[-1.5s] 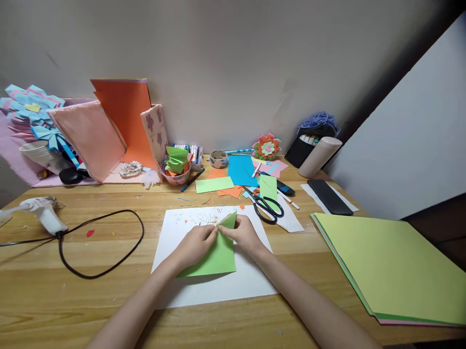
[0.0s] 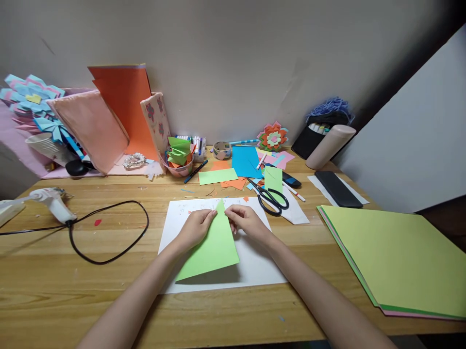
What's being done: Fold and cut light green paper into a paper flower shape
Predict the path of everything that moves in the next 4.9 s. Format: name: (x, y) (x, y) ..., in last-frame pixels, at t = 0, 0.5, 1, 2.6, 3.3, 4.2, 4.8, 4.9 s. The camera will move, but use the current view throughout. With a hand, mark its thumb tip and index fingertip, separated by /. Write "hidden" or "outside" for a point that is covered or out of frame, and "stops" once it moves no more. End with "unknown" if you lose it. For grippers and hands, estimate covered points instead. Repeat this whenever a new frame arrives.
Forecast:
light green folded paper square: (214, 248) (212, 248) (208, 253) (208, 253) (217, 222) (220, 227) (214, 209) (212, 205)
black-handled scissors: (269, 198) (269, 198) (259, 191) (214, 234) (263, 194) (270, 197) stops
left hand: (217, 211)/(214, 226) (210, 204)/(209, 215) (205, 202)/(204, 214) (206, 203)/(201, 215) (191, 197)/(192, 202) (225, 222)/(215, 199) (200, 202)/(211, 202) (197, 201)/(203, 197)
right hand: (226, 211)/(227, 221) (256, 195)/(255, 197) (260, 195)/(267, 193) (217, 226)/(208, 244) (258, 192)/(258, 192) (226, 222)/(226, 215) (236, 204)/(232, 196) (236, 205)/(230, 199)

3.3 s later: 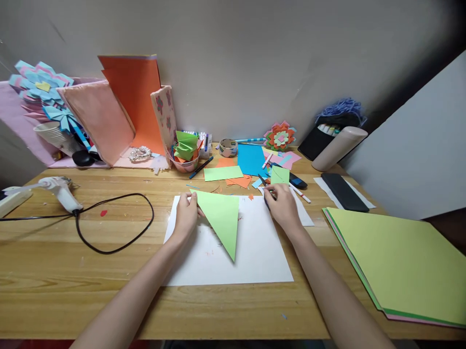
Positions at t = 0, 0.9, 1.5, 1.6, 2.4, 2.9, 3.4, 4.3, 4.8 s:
light green folded paper square: (222, 218) (226, 224) (220, 205) (218, 201) (229, 205) (231, 202) (230, 204) stops
left hand: (197, 192)/(198, 197) (232, 218)/(221, 195) (206, 198)/(217, 198) (203, 196)/(209, 193) (227, 215)/(235, 208) (227, 207)/(221, 194) (223, 202)/(221, 197) (213, 196)/(214, 195) (213, 196)/(211, 201)
right hand: (264, 191)/(264, 191) (232, 219)/(232, 212) (242, 202)/(238, 193) (243, 202)/(237, 196) (245, 200)/(240, 192) (244, 199)/(249, 194) (249, 195)/(255, 196) (249, 194)/(252, 196) (250, 193)/(251, 198)

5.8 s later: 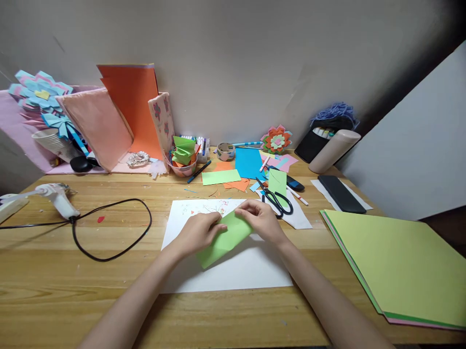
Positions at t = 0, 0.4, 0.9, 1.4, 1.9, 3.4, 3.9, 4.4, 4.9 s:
light green folded paper square: (226, 238) (222, 221) (224, 222) (224, 220) (225, 223) (222, 223) (223, 234) (217, 226) (213, 220)
left hand: (226, 227)/(216, 233) (216, 210)/(210, 218) (216, 212)/(212, 219) (216, 210)/(212, 218) (218, 212)/(213, 219) (217, 211)/(211, 218) (224, 215)/(224, 220) (223, 212)/(221, 214) (217, 207)/(215, 211)
right hand: (236, 210)/(237, 214) (224, 223)/(221, 218) (225, 217)/(228, 223) (229, 213)/(227, 219) (230, 213)/(227, 208) (242, 205)/(236, 202) (235, 206)/(235, 213) (222, 219)/(223, 226) (219, 221)/(220, 230)

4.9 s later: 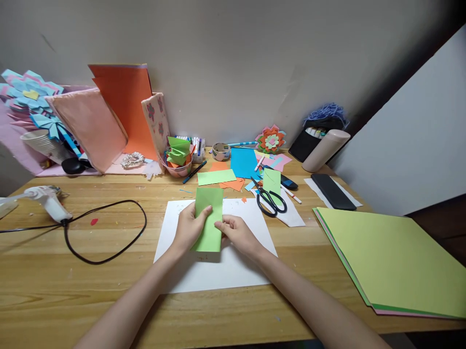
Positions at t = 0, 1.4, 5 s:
light green folded paper square: (208, 220) (220, 197) (221, 205)
left hand: (212, 207)/(210, 211) (221, 213)/(219, 212) (213, 211)/(209, 211)
right hand: (214, 221)/(215, 229) (218, 218)/(217, 215) unknown

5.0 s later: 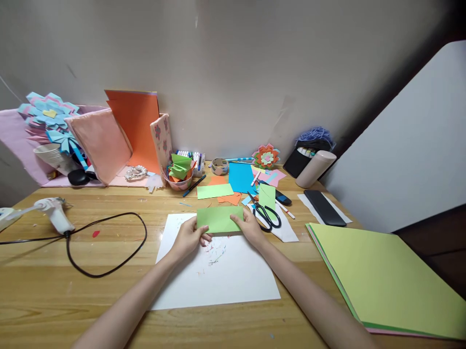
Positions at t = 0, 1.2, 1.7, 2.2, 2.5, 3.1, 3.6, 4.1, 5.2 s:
light green folded paper square: (220, 219) (220, 222) (216, 228) (208, 229) (207, 227) (206, 242) (210, 228) (218, 225) (214, 237)
left hand: (212, 225)/(208, 225) (205, 219)/(202, 218) (211, 232)/(219, 218) (196, 228)/(203, 223) (194, 230)/(204, 220) (193, 236)/(204, 224) (197, 240)/(207, 230) (219, 241)/(208, 215) (211, 233)/(205, 234)

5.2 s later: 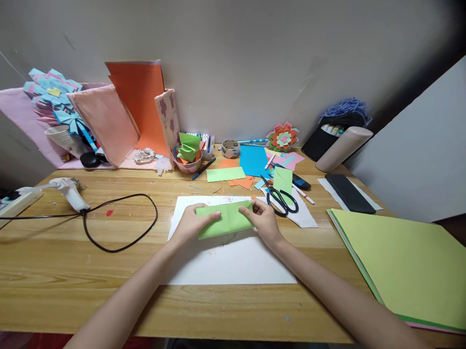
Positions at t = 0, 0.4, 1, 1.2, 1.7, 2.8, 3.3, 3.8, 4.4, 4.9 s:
light green folded paper square: (225, 219) (222, 230) (226, 230) (226, 230) (225, 232) (229, 223) (223, 230) (222, 230) (223, 231) (229, 232)
left hand: (221, 215)/(215, 215) (223, 226)/(216, 232) (222, 221)/(214, 232) (223, 221)/(215, 232) (222, 223)/(217, 232) (220, 215)/(216, 226) (227, 218)/(226, 218) (222, 215)/(223, 219) (224, 211)/(226, 214) (227, 212)/(232, 207)
right hand: (240, 208)/(245, 211) (234, 217)/(243, 221) (241, 207)/(249, 206) (241, 208)/(249, 204) (240, 210)/(249, 207) (232, 216)/(231, 214) (228, 223)/(229, 228) (236, 216)/(237, 232) (233, 213)/(237, 224) (239, 208)/(241, 222)

